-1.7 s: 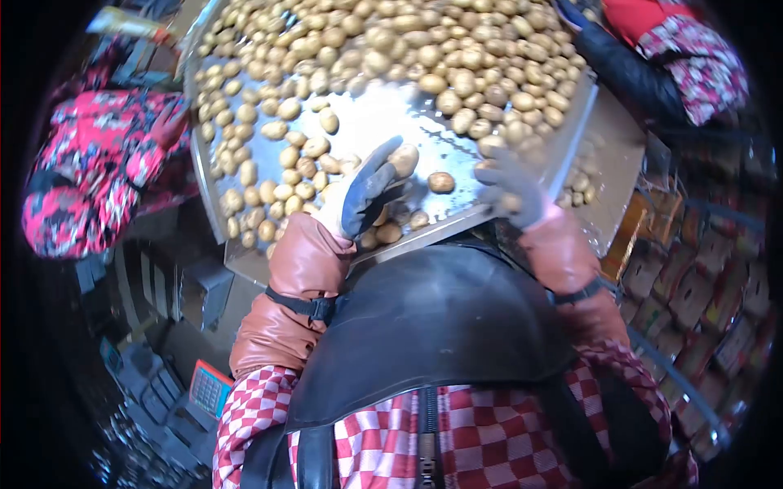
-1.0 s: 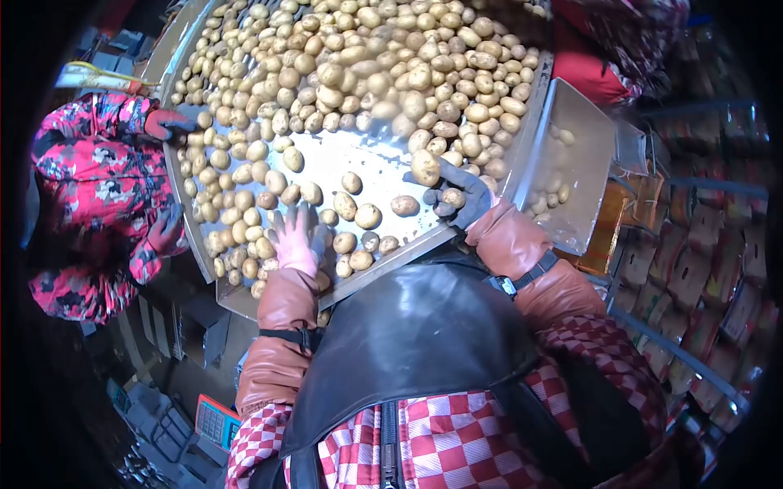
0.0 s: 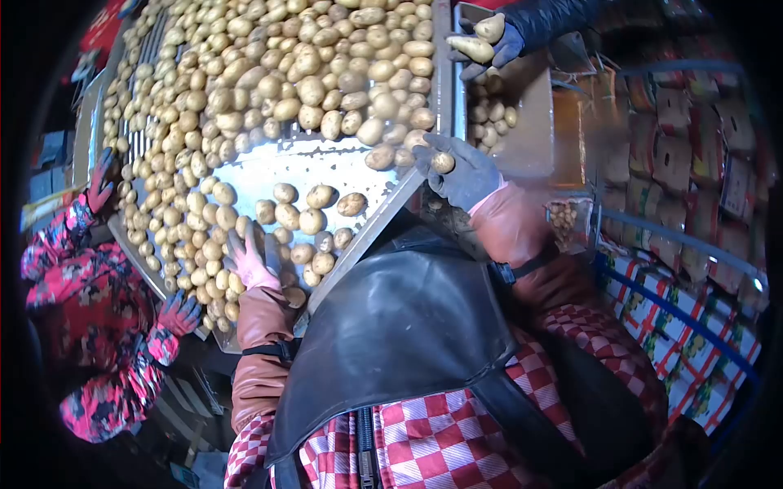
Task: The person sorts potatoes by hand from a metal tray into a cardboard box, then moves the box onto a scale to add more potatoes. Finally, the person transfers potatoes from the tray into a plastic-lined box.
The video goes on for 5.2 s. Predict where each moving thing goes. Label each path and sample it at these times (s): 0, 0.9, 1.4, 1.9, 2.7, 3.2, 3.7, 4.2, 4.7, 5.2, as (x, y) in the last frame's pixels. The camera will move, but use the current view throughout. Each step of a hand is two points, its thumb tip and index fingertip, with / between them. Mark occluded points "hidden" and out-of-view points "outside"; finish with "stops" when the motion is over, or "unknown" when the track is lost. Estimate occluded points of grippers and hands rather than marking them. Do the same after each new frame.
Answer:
small round potato: (443, 161) (460, 165) hidden hidden hidden hidden hidden hidden hidden hidden
pair of pear-shaped potatoes: (480, 39) (480, 39) (480, 39) (480, 39) (514, 74) (523, 84) (564, 99) (541, 113) (650, 94) hidden
right hand: (456, 140)/(428, 135) (446, 174)/(451, 148) (571, 201)/(559, 194) (558, 123)/(550, 110) (506, 81)/(520, 71) (508, 91)/(518, 84) (577, 95)/(541, 76) (550, 109)/(533, 90) (633, 92)/(627, 82) (462, 99)/(448, 97)

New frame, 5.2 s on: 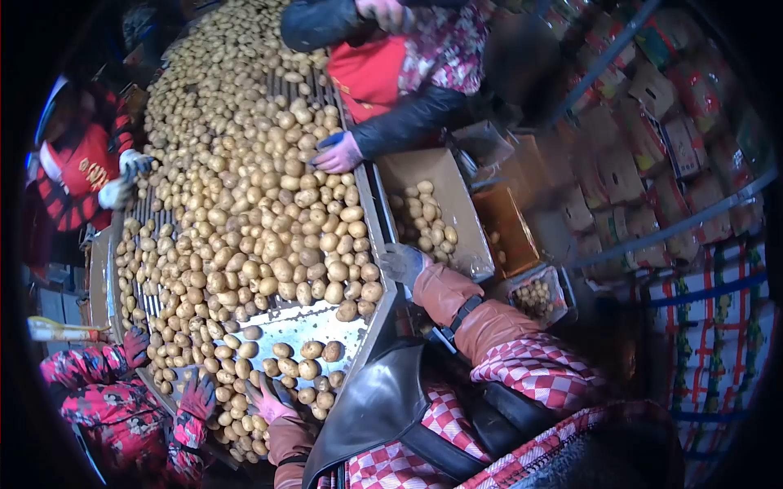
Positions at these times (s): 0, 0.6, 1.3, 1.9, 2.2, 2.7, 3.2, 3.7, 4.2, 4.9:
left hand: (280, 386)/(263, 375) (285, 391)/(265, 382) (287, 403)/(265, 391) (284, 408)/(263, 399) (281, 435)/(260, 431) (291, 408)/(267, 395) (308, 420)/(282, 413) (305, 412)/(286, 394) (285, 433)/(265, 421) (270, 431)/(251, 423)
right hand: (397, 245)/(386, 246) (394, 240)/(389, 242) (397, 243)/(390, 240) (391, 247)/(382, 243) (458, 207)/(453, 195) (334, 274)/(329, 271) (300, 361)/(299, 358) (330, 374)/(319, 361) (283, 373)/(252, 362) (288, 362)/(285, 359)

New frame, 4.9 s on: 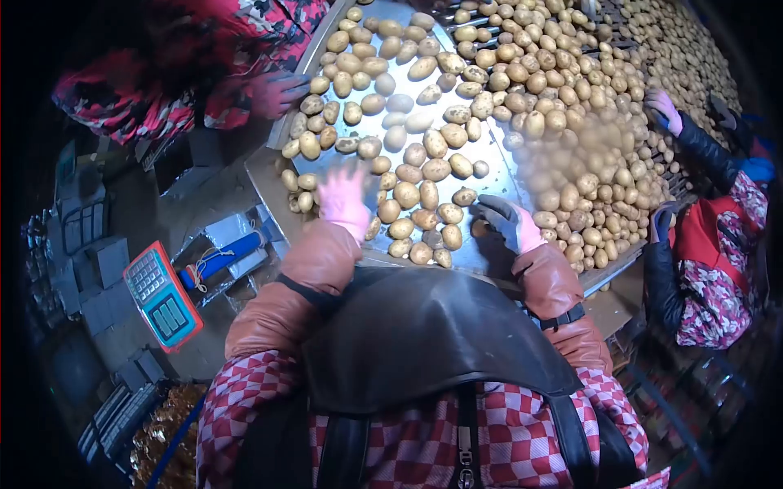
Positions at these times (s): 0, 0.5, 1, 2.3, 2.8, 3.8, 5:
left hand: (375, 192)/(378, 163) (377, 209)/(393, 182) (361, 218)/(370, 196) (305, 214)/(306, 200) (384, 228)/(397, 205) (408, 241)/(401, 222) (515, 255)/(507, 235)
right hand: (491, 212)/(484, 201) (454, 228)/(448, 210) (473, 149)/(464, 128) (450, 214)/(449, 199) (454, 181)/(446, 167) (429, 222)/(421, 217) (488, 242)/(498, 231)

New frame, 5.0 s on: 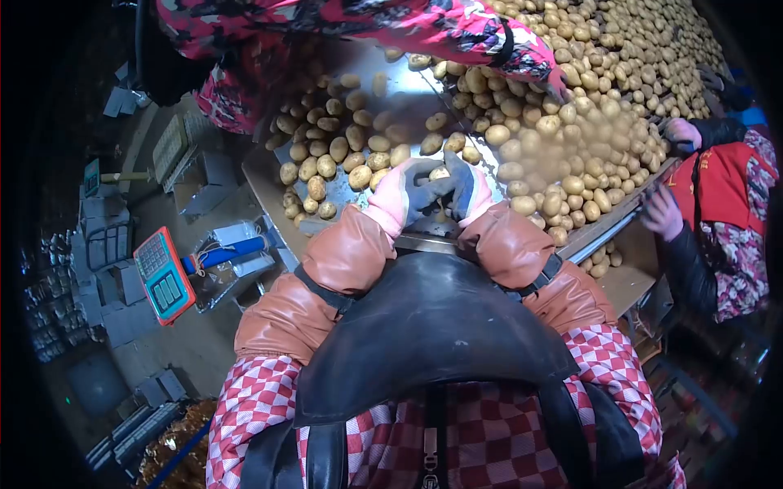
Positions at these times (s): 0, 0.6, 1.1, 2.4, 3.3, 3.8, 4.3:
cardboard box of potatoes: (281, 196) (281, 196) (281, 196) (281, 196) (281, 196) (281, 196) (307, 194)
blemished potato: (438, 175) (385, 191) (345, 229) (383, 204) hidden hidden hidden
left hand: (458, 186)/(454, 174) (392, 203)/(400, 179) (346, 245)/(352, 221) (388, 214)/(389, 191) (296, 250)/(299, 236) (276, 238)/(278, 236) (304, 233)/(304, 235)
right hand: (428, 178)/(445, 172) (403, 167)/(388, 185) (356, 212)/(357, 216) (461, 176)/(453, 173) (286, 236)/(286, 246) (349, 196)/(346, 199) (334, 247)/(342, 244)

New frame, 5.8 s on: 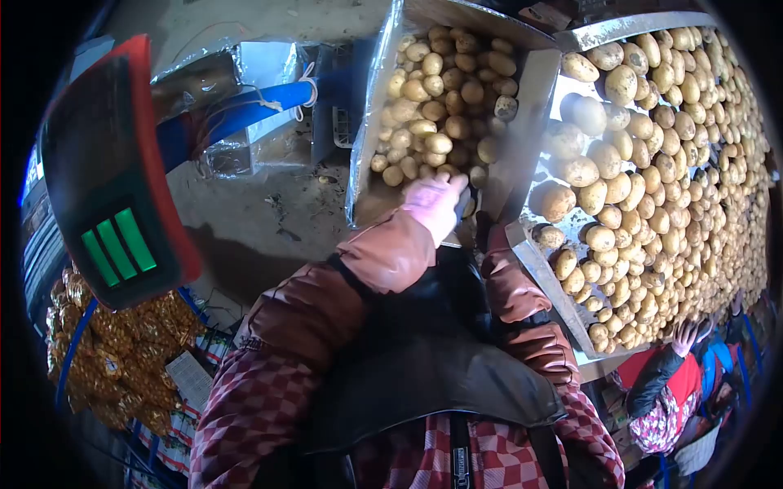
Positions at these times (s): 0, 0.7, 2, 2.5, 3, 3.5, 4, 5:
cardboard box of potatoes: (447, 116) (420, 115) (430, 111) (432, 111) (427, 114) (427, 114) (420, 120) (414, 110)
handful of round potatoes: hidden hidden hidden hidden (468, 259) hidden hidden (444, 247)
left hand: (454, 199)/(463, 175) (348, 130)/(335, 134) (473, 107)/(485, 79) (414, 191)/(416, 171) (437, 117)/(434, 100) (374, 137)/(348, 135) (346, 144)/(338, 126) (413, 196)/(414, 183)
right hand: (485, 240)/(489, 230) (470, 206)/(484, 199) (481, 219)/(495, 206) (485, 242)/(501, 219) (469, 242)/(457, 238) (488, 213)/(495, 205) (468, 209)/(471, 212) (446, 241)/(435, 212)

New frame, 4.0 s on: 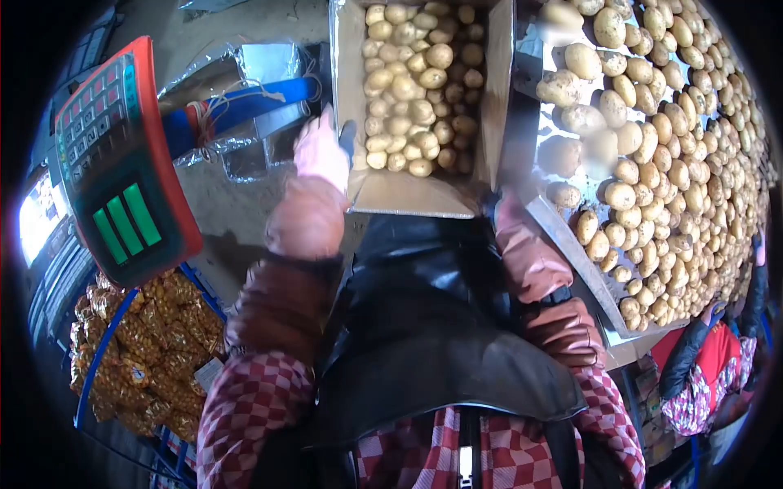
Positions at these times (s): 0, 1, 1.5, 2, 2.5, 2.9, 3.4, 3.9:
handful of round potatoes: hidden (456, 217) (472, 213) (455, 199) (464, 209) (466, 226) hidden hidden
left hand: (349, 123)/(339, 107) (420, 168)/(421, 156) (394, 140)/(389, 126) (401, 121)/(401, 112) (387, 78)/(379, 66) (385, 93)/(382, 68) (386, 86)/(387, 75) (386, 87)/(383, 80)
right hand: (481, 182)/(485, 185) (456, 209)/(445, 183) (476, 200)/(460, 181) (477, 177)/(443, 170) (496, 189)/(454, 185) (496, 215)/(452, 207) (637, 292)/(593, 228) (524, 229)/(485, 200)

